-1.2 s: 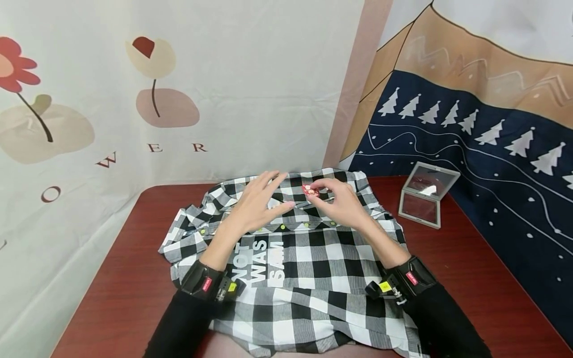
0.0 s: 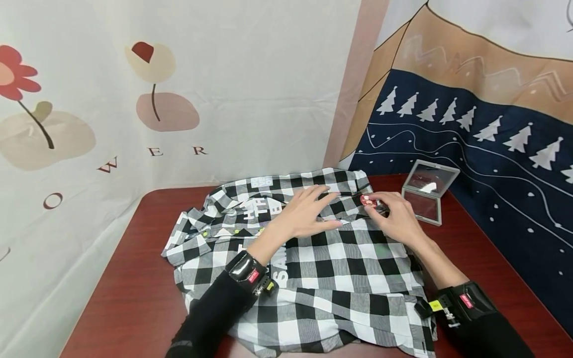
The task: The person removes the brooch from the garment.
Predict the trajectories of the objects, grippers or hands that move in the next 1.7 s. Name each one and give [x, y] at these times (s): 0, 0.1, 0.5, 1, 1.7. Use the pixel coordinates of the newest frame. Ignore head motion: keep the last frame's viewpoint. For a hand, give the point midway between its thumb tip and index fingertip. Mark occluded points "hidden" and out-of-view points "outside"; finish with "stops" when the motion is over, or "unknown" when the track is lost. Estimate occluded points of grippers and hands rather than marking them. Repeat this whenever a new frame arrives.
small red and white brooch: [367, 201] [373, 200] [400, 199] [418, 200] [418, 202]
left hand: [343, 209] [346, 209] [359, 213] [359, 215] [355, 215]
right hand: [370, 202] [376, 202] [404, 201] [424, 202] [424, 203]

